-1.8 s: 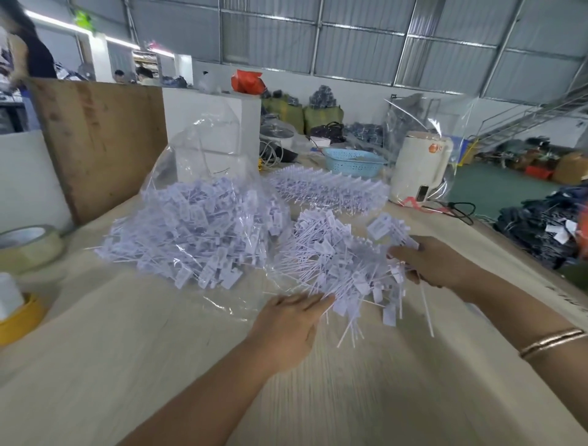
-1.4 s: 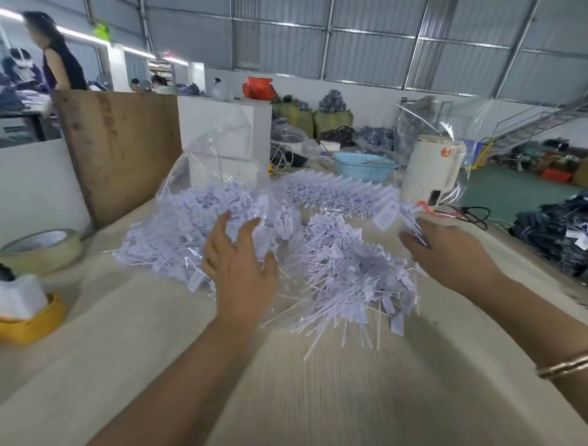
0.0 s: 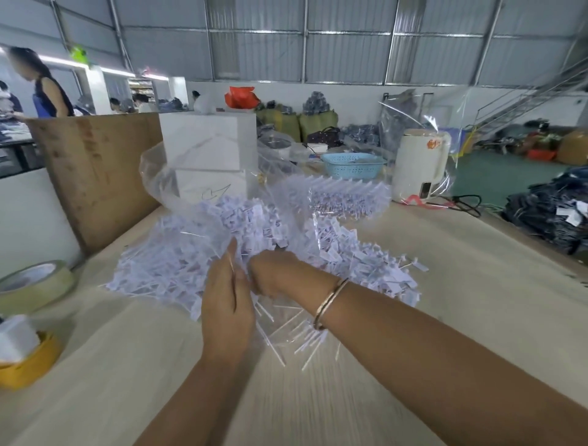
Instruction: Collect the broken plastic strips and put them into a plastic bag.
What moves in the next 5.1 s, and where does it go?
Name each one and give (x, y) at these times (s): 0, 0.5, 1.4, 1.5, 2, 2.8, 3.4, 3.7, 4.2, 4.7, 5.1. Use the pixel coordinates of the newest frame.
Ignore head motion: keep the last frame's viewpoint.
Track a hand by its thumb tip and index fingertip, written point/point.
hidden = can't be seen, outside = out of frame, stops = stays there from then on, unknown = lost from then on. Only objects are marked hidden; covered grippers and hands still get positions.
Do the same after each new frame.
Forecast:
bunch of white plastic strips: hidden hidden (367, 297) (364, 298) (372, 273) (388, 249) (411, 167) (319, 195) (261, 208) (245, 232) hidden
left hand: (237, 268)/(234, 236) (257, 276)/(240, 242) (335, 338)/(323, 307) (341, 340)/(334, 298) (328, 333)/(323, 293) (351, 351)/(341, 291) (270, 272)/(259, 248) (204, 271)/(197, 227) (196, 278)/(190, 224) (249, 278)/(246, 252) (247, 288)/(253, 271)
right hand: (262, 282)/(262, 281) (265, 265)/(258, 253) (371, 292)/(396, 316) (358, 290)/(377, 308) (380, 266)/(390, 277) (372, 251)/(380, 263) (404, 165)/(403, 172) (314, 194)/(314, 207) (263, 196)/(262, 204) (234, 223)/(262, 236) (355, 249)/(357, 246)

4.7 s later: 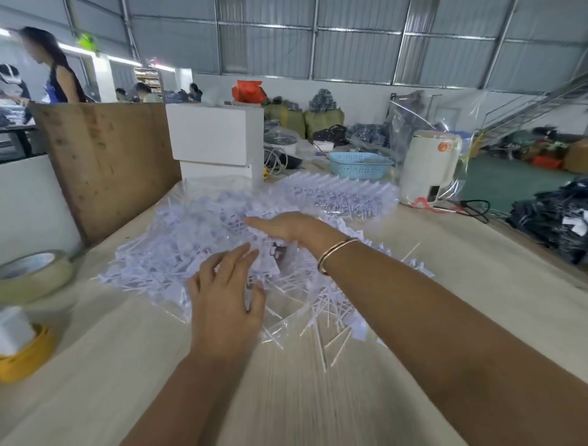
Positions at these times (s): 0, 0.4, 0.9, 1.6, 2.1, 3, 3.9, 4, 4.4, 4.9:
clear plastic bag of white strips: (200, 241) (209, 247) (209, 247) (209, 247) (207, 245) (195, 243) (211, 251) (208, 246) (213, 248) (213, 252)
bunch of white plastic strips: hidden hidden (359, 290) (392, 218) (312, 166) (227, 225) hidden hidden hidden hidden
left hand: (258, 280)/(255, 252) (255, 289)/(261, 272) (319, 345)/(330, 333) (279, 282)/(290, 270) (187, 271)/(185, 228) (218, 288)/(246, 243) (244, 327)/(235, 323) (247, 296)/(239, 306) (203, 269)/(223, 263) (352, 330)/(330, 301)
right hand: (242, 221)/(269, 235) (367, 252)/(368, 250) (375, 310)/(349, 286) (382, 203)/(372, 214) (301, 135)/(289, 129) (221, 249)/(220, 219) (275, 266)/(266, 263) (255, 277)/(247, 274) (306, 266)/(272, 249) (432, 304)/(413, 298)

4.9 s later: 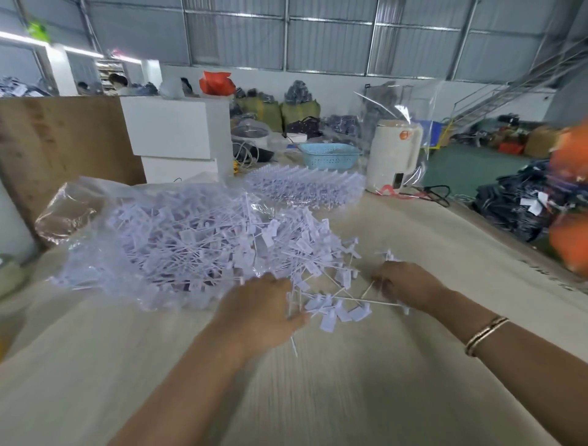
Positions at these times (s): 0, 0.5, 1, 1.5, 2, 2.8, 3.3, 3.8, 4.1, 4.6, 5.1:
clear plastic bag of white strips: (167, 241) (167, 241) (167, 241) (167, 241) (167, 241) (167, 241) (164, 247) (161, 237) (158, 234) (157, 235) (155, 239)
bunch of white plastic strips: (317, 285) (317, 285) (321, 288) (321, 282) (310, 288) (291, 236) (240, 169) (163, 238) (186, 219) hidden hidden
left hand: (307, 312)/(289, 287) (294, 305)/(276, 282) (285, 308)/(297, 278) (317, 313)/(310, 266) (307, 303)/(303, 277) (223, 239)/(247, 238) (105, 263)/(105, 230) (73, 225)/(59, 166) (79, 231)/(80, 161) (126, 248)/(168, 196) (199, 302)/(221, 306)
right hand: (389, 284)/(374, 279) (358, 314)/(347, 287) (360, 296)/(353, 264) (340, 290)/(323, 258) (329, 309)/(299, 271) (314, 237)/(309, 226) (230, 149)/(222, 134) (187, 248)/(174, 226) (216, 208)/(190, 190) (168, 240)/(160, 208) (273, 250)/(277, 247)

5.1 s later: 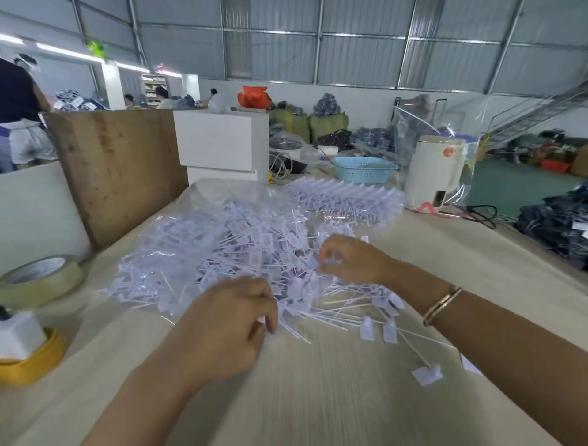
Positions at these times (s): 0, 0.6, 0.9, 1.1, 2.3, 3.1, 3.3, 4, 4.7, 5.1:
clear plastic bag of white strips: (213, 253) (215, 254) (216, 249) (216, 249) (226, 227) (222, 245) (225, 221) (210, 254) stops
left hand: (253, 320)/(274, 325) (253, 344)/(289, 336) (259, 313)/(304, 307) (285, 304)/(307, 281) (274, 190)/(283, 196) (309, 294)/(296, 289) (257, 168)/(257, 177) (331, 318)/(349, 266) (360, 339)/(354, 319) (354, 311)/(341, 291)
right hand: (318, 268)/(321, 264) (294, 269)/(294, 265) (284, 273)/(284, 264) (331, 270)/(315, 266) (347, 191)/(343, 196) (351, 212)/(348, 222) (354, 161)/(340, 165) (413, 296)/(404, 274) (417, 293)/(413, 280) (378, 314)/(374, 279)

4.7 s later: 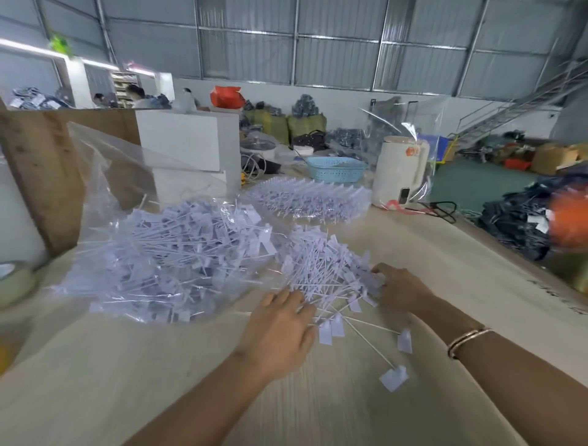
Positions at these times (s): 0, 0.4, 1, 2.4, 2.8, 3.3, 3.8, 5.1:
bunch of white plastic strips: (335, 280) (329, 283) (317, 277) (351, 236) (350, 185) (248, 131) (188, 218) hidden
left hand: (317, 331)/(314, 312) (314, 305)/(303, 287) (298, 306)/(282, 278) (250, 258)/(251, 226) (281, 275)/(279, 239) (291, 301)/(299, 261) (145, 250)/(107, 234) (239, 274)/(242, 261)
right hand: (376, 286)/(373, 274) (336, 306)/(335, 274) (335, 305)/(307, 281) (348, 238)/(351, 239) (339, 172)/(341, 197) (243, 75)/(236, 88) (197, 214)/(201, 196) (294, 188)/(295, 209)

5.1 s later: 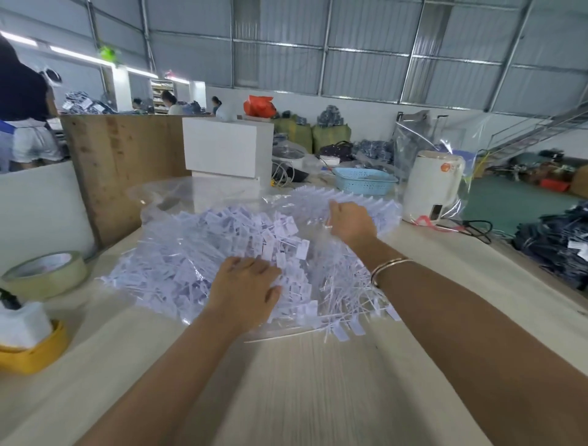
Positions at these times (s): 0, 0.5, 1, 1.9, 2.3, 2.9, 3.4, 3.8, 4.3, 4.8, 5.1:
clear plastic bag of white strips: (216, 257) (218, 257) (215, 260) (210, 257) (211, 258) (210, 257) (207, 258) (204, 259) (200, 260) (208, 259) (201, 258)
bunch of white plastic strips: (347, 285) (347, 285) (347, 285) (347, 285) (347, 285) (341, 284) (342, 260) (352, 252) (375, 224) (347, 110) (267, 122)
left hand: (278, 281)/(279, 267) (220, 223)/(228, 220) (315, 337)/(320, 332) (248, 290)/(242, 261) (250, 290)/(243, 261) (251, 289)/(244, 259) (254, 291)/(246, 259) (267, 300)/(270, 261) (272, 283)/(285, 256) (208, 248)/(217, 229) (239, 283)/(251, 273)
right hand: (333, 199)/(331, 219) (370, 170)/(359, 185) (356, 271)/(346, 269) (358, 235)/(346, 237) (362, 217)/(353, 219) (349, 318)/(313, 273) (340, 250)/(340, 250) (355, 207)/(343, 229) (405, 157)/(393, 169) (425, 22)/(405, 34) (330, 44)/(312, 55)

